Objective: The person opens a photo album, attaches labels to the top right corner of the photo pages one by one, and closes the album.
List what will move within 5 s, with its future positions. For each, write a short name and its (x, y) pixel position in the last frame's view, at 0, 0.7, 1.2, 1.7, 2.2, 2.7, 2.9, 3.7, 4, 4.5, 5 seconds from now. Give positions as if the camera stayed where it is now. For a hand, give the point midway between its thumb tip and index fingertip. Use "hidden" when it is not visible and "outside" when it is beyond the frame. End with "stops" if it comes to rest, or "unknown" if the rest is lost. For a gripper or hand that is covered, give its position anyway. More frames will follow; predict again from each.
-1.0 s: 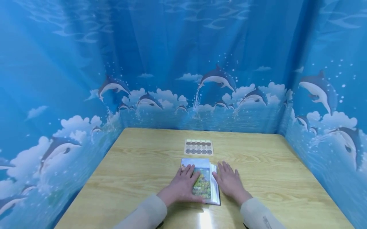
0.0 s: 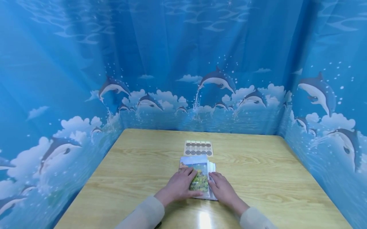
photo album: (200, 179) (198, 177) (197, 176) (195, 175) (188, 173) (183, 173) (182, 173) (182, 174) (186, 174) (182, 168) (181, 169)
left hand: (200, 182) (196, 178) (190, 173) (180, 169) (166, 169) (152, 174) (148, 179) (171, 175) (188, 177) (196, 184) (196, 184)

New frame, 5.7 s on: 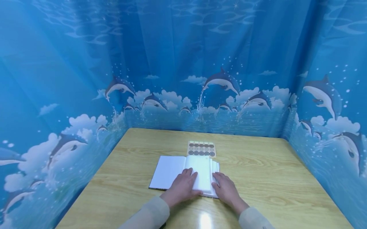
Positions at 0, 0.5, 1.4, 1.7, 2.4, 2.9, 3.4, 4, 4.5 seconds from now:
left hand: (199, 184) (199, 183) (198, 186) (196, 184) (184, 179) (166, 173) (158, 173) (153, 175) (179, 173)

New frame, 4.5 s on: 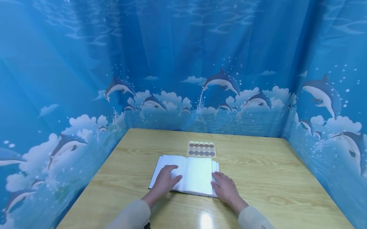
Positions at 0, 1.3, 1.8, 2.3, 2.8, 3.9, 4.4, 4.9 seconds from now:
left hand: (179, 172) (203, 186) (202, 183) (202, 184) (202, 184) (201, 184) (193, 175) (171, 173)

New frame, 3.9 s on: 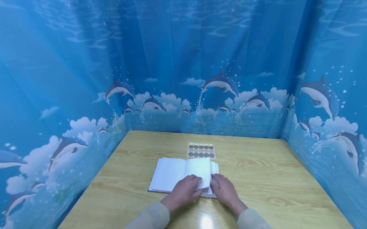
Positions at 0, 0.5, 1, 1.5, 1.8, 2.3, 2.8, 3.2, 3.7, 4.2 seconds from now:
photo album: (185, 172) (189, 172) (188, 175) (192, 177) (192, 177) (192, 178) (192, 178) (192, 178) (195, 179) (197, 182)
left hand: (201, 186) (193, 176) (171, 174) (167, 182) (165, 185) (165, 190) (164, 191) (163, 187) (169, 188) (170, 189)

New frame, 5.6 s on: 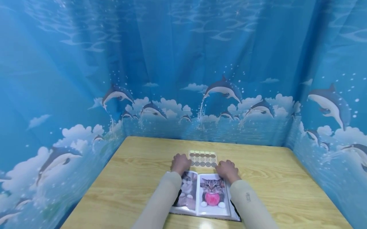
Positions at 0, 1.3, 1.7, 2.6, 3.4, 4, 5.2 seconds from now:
sheet of round stickers: (203, 159) (205, 152) (207, 152) (206, 155) (203, 166) (199, 167) (199, 168)
left hand: (188, 161) (188, 151) (190, 152) (191, 161) (194, 168) (195, 170) (198, 174)
right hand: (218, 165) (220, 154) (225, 155) (225, 159) (224, 163) (201, 171) (198, 176)

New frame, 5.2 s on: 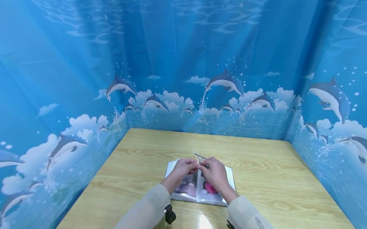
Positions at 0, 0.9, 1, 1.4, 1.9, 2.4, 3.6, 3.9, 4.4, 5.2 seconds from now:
sheet of round stickers: (200, 158) (201, 158) (201, 158) (201, 156) (202, 157) (201, 158) (192, 151) stops
round sticker label: hidden (201, 165) (201, 165) (201, 164) (205, 162) (213, 159) (213, 162) (212, 162) (210, 161) (202, 161)
left hand: (199, 164) (199, 165) (198, 166) (198, 164) (197, 163) (191, 158) (180, 153) (185, 158) (188, 178) (184, 186)
right hand: (199, 166) (201, 166) (202, 165) (202, 165) (206, 161) (211, 159) (212, 163) (212, 163) (209, 162) (202, 162)

